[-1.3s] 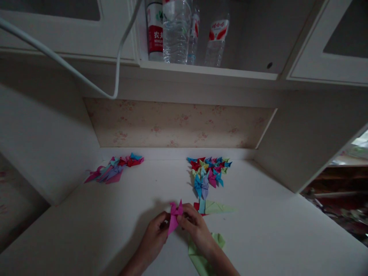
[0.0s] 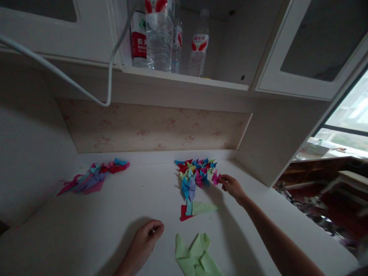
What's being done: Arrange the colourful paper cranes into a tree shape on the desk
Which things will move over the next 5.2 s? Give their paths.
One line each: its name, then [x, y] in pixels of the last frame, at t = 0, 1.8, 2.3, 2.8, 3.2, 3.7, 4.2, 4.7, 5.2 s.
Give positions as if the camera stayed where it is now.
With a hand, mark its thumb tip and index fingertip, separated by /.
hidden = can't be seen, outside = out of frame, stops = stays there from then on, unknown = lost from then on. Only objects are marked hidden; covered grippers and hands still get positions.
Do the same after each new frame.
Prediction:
lavender paper crane: [93, 181] hidden [102, 173] [136, 201] [138, 216] [146, 225] [146, 221] [165, 216] [206, 194]
left hand: [165, 224]/[165, 230] [104, 175]/[99, 177] [109, 173]/[108, 179] [133, 198]/[132, 202] [135, 214]/[135, 223] [148, 217]/[150, 219] [142, 223]/[142, 217] [161, 217]/[162, 219] [203, 187]/[207, 187]
right hand: [218, 178]/[218, 181] [227, 203]/[227, 203] [228, 203]/[227, 203] [229, 206]/[227, 205] [228, 207]/[226, 206] [229, 207]/[225, 206] [229, 207]/[225, 206] [228, 206]/[224, 206] [227, 204]/[224, 205]

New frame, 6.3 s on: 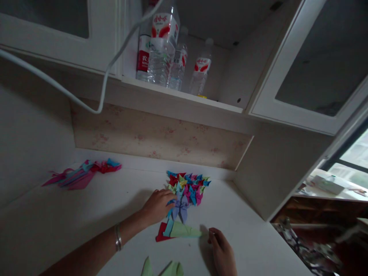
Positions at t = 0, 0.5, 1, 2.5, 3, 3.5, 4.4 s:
blue paper crane: [113, 163] [113, 163] [113, 163] hidden [125, 177] [135, 233] [134, 234]
left hand: [173, 204]/[177, 203] [97, 235]/[102, 233] [92, 235]/[101, 231] unknown
right hand: [211, 231]/[207, 233] [209, 236]/[208, 234] [203, 224]/[204, 225] unknown

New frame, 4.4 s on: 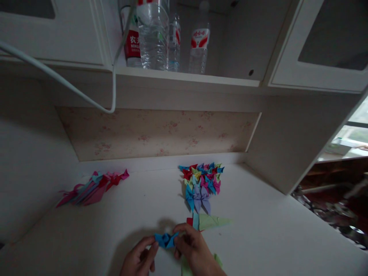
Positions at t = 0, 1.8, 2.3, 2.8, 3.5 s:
blue paper crane: [166, 240] [231, 178] [219, 173] stops
right hand: [173, 237]/[172, 234] [234, 180]/[231, 183] [221, 178]/[220, 181] [224, 181]/[223, 183] [228, 211]/[225, 210]

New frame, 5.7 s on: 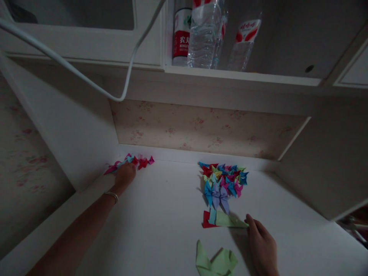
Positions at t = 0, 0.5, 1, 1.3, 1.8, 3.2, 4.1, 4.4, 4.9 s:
red paper crane: [135, 162] [152, 190] [210, 241] [206, 241] stops
left hand: [134, 167]/[134, 170] [152, 201]/[151, 201] [200, 242]/[210, 242] [196, 244]/[202, 233] [196, 239]/[196, 235] [196, 235]/[197, 243] [198, 236]/[196, 243] [197, 235]/[197, 240] [196, 236]/[196, 239]
right hand: [247, 218]/[244, 222] [247, 222]/[241, 226] [229, 234]/[222, 228] [219, 241]/[213, 241] [218, 244]/[212, 249] [213, 243]/[209, 249] [210, 241]/[203, 244] [211, 244]/[207, 251] unknown

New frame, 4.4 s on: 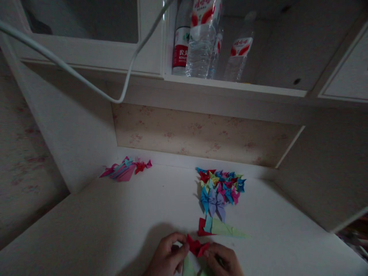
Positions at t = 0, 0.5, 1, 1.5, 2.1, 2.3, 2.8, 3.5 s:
red paper crane: [197, 248] [197, 245] [200, 245] [202, 242] [207, 234] [204, 237] [204, 229] [244, 194]
left hand: [191, 239]/[191, 246] [190, 240]/[190, 244] [193, 247]/[189, 249] [190, 237]/[188, 244] [189, 235]/[189, 244] [190, 229]/[190, 229] [206, 219]/[209, 225] [244, 187]/[247, 189]

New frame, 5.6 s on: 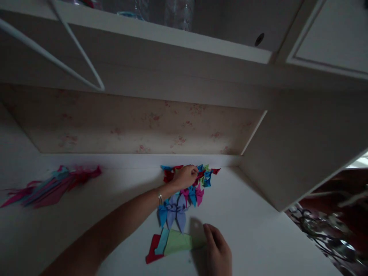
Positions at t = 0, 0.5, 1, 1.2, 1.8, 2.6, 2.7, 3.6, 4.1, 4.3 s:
small magenta paper crane: [97, 172] [97, 172] [97, 172] [97, 172] [95, 172] [111, 255] [111, 264] [112, 253] [112, 250] [113, 250]
right hand: [205, 227]/[202, 228] [201, 240]/[201, 238] [145, 217]/[151, 213] [83, 206]/[85, 208] [80, 177]/[87, 179] [103, 274]/outside outside [104, 269]/[113, 258] [107, 265]/[110, 267] [108, 264]/[112, 265]

